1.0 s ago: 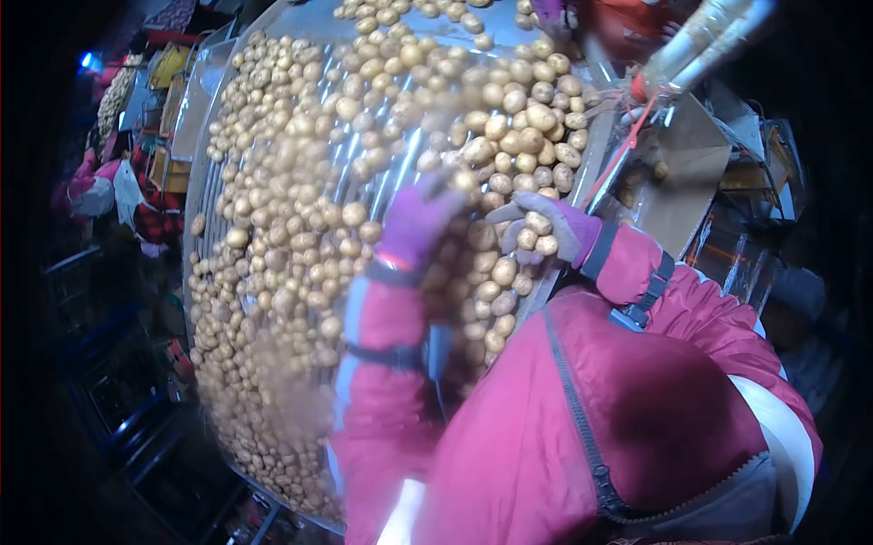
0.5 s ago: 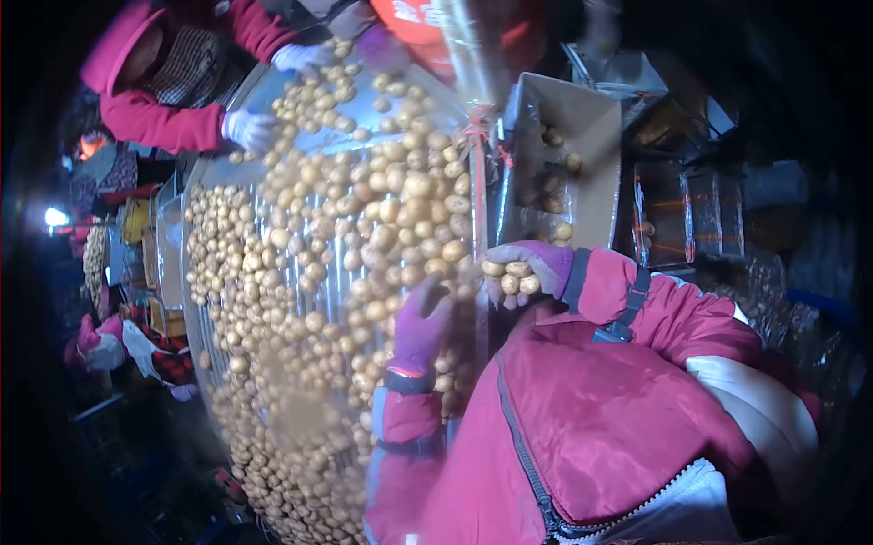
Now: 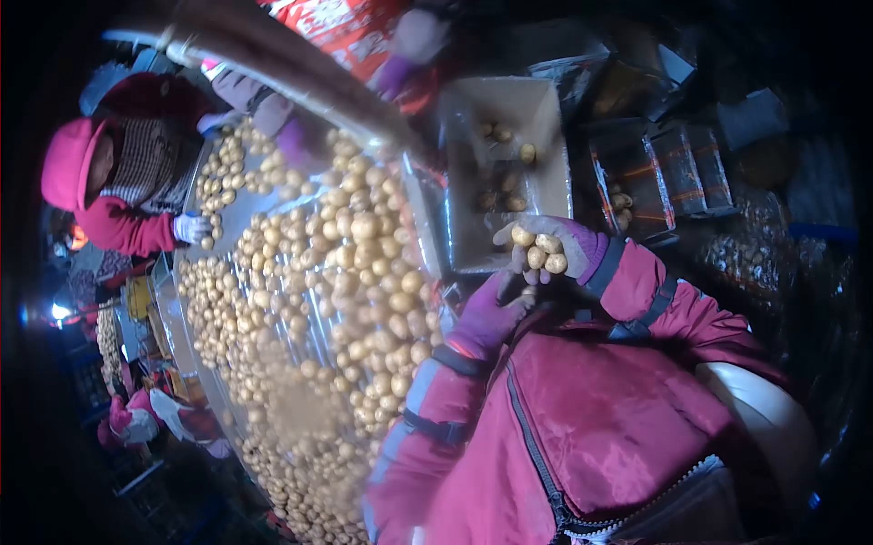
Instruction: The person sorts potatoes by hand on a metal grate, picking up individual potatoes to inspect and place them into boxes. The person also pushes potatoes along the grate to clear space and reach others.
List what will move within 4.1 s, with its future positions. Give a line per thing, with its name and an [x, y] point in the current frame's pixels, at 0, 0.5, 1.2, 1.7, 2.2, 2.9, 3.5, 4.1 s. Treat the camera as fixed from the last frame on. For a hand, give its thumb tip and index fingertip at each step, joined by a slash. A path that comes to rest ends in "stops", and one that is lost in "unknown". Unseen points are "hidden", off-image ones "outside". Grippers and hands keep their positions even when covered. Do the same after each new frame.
handful of yellow potatoes: [540, 251] [588, 218] hidden hidden hidden hidden hidden hidden
small yellow potato: [528, 294] [535, 220] [535, 220] hidden hidden hidden hidden hidden
left hand: [533, 296]/[526, 264] [482, 285]/[464, 254] [477, 302]/[471, 272] [424, 344]/[406, 325] [371, 357]/[348, 353] [336, 383]/[338, 377] [343, 422]/[329, 422] [343, 416]/[335, 413]
right hand: [522, 220]/[500, 241] [582, 191]/[563, 204] [576, 102]/[561, 107] [422, 286]/[424, 313] [369, 365]/[383, 381] [369, 368]/[387, 377] [380, 387]/[379, 383] [346, 362]/[369, 378]

